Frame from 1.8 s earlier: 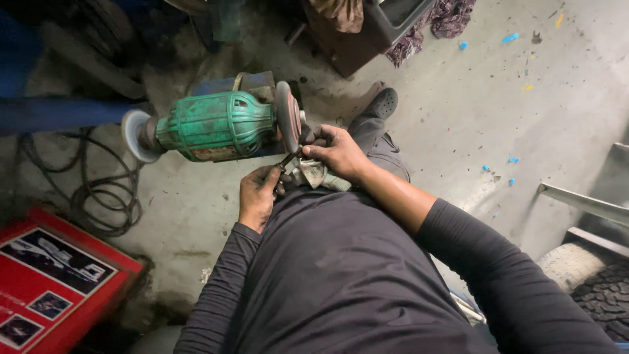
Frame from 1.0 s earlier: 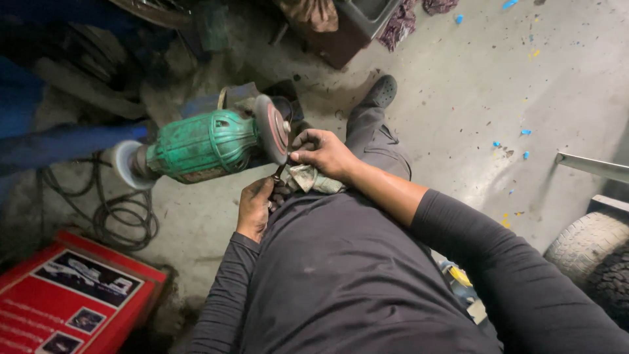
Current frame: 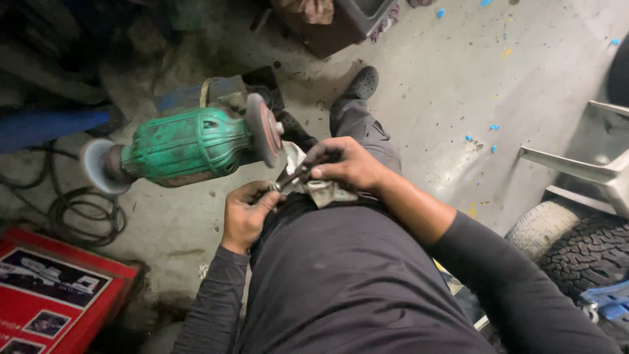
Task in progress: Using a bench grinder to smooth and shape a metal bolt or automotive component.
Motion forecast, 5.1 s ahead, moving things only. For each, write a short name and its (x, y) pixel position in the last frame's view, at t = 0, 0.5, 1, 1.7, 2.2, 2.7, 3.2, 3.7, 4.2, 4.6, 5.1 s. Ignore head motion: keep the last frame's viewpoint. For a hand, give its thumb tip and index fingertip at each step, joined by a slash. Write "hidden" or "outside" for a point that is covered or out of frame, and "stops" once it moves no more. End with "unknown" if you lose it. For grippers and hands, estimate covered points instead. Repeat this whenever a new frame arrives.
metal bolt (slide pin): (291, 178) (315, 217) (352, 292) (422, 247) (501, 284) (523, 316) (497, 330) (530, 338) outside (539, 342) (515, 324)
dirty white rag: (319, 187) (357, 221) (481, 214) (410, 209) (501, 309) (528, 220) (518, 337) (582, 350) outside (583, 351) (507, 307)
left hand: (275, 192)/(276, 189) (299, 236)/(285, 217) (337, 306)/(319, 304) (406, 275)/(427, 275) (481, 291)/(509, 294) (495, 334)/(527, 351) (484, 347)/(502, 346) (508, 337)/(499, 323) outside (506, 352)/outside (494, 350)/(534, 347)
right hand: (314, 174)/(307, 164) (362, 201)/(358, 187) (490, 224)/(437, 164) (422, 178)/(409, 154) (490, 286)/(489, 267) (553, 197)/(549, 184) (513, 327)/(516, 312) outside/(574, 352) outside (561, 353)/(575, 328) (495, 291)/(502, 285)

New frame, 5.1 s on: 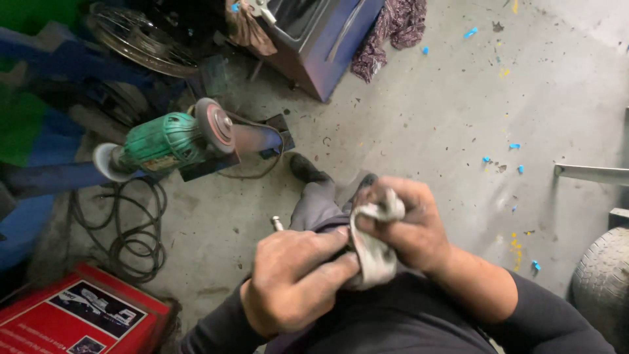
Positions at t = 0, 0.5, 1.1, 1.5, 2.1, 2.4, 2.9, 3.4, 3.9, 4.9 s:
metal bolt (slide pin): (349, 239) (338, 218) (330, 215) (340, 206) (329, 178) (329, 173) (328, 166) (301, 165) (263, 162) (275, 151)
dirty white rag: (374, 241) (405, 118) (354, 258) (356, 247) (339, 201) (364, 225) (331, 177) (362, 163) (286, 174) (294, 167)
left hand: (338, 271)/(353, 254) (319, 236)/(307, 227) (328, 217)/(325, 211) (342, 203)/(331, 201) (322, 161)/(320, 184) (349, 180)/(336, 175) (323, 152)/(320, 174) (274, 149)/(282, 179) (243, 169)/(245, 173) (268, 157)/(273, 160)
right hand: (360, 225)/(367, 219) (406, 98)/(411, 96) (339, 225)/(329, 217) (344, 224)/(336, 221) (332, 196)/(341, 190) (355, 190)/(348, 196) (332, 181)/(337, 174) (389, 119)/(374, 124) (284, 155)/(282, 149) (281, 155)/(288, 150)

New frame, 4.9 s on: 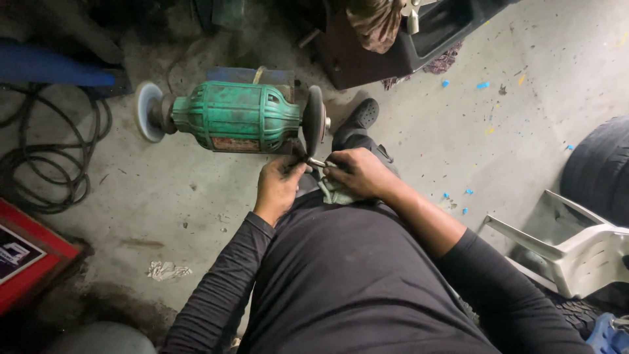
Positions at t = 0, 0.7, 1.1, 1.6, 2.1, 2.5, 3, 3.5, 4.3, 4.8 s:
dirty white rag: (336, 189) (333, 188) (334, 188) (333, 187) (334, 187) (335, 187) (334, 184) (335, 181) (332, 175) (329, 173)
right hand: (328, 172)/(332, 167) (323, 169)/(329, 165) (321, 168)/(327, 162) (323, 168)/(327, 163) (323, 166)/(327, 164) (325, 168)/(327, 161) (328, 168)/(326, 156) (332, 166)/(331, 155) (334, 163)/(332, 149) (327, 161)/(328, 150)

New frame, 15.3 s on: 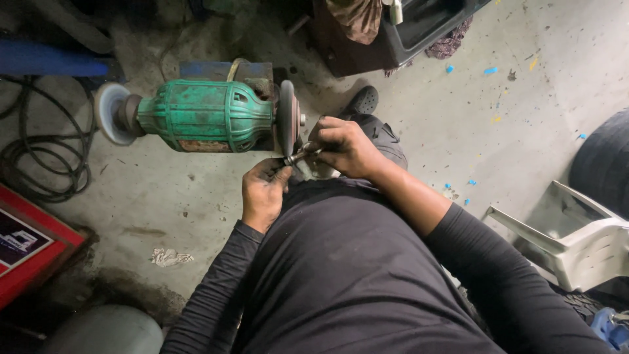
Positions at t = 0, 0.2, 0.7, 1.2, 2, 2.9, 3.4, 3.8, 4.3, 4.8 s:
right hand: (320, 158)/(312, 146) (317, 157)/(312, 147) (310, 159)/(308, 148) (314, 159)/(306, 147) (312, 167)/(313, 154) (306, 141)/(300, 151) (304, 140)/(303, 154) stops

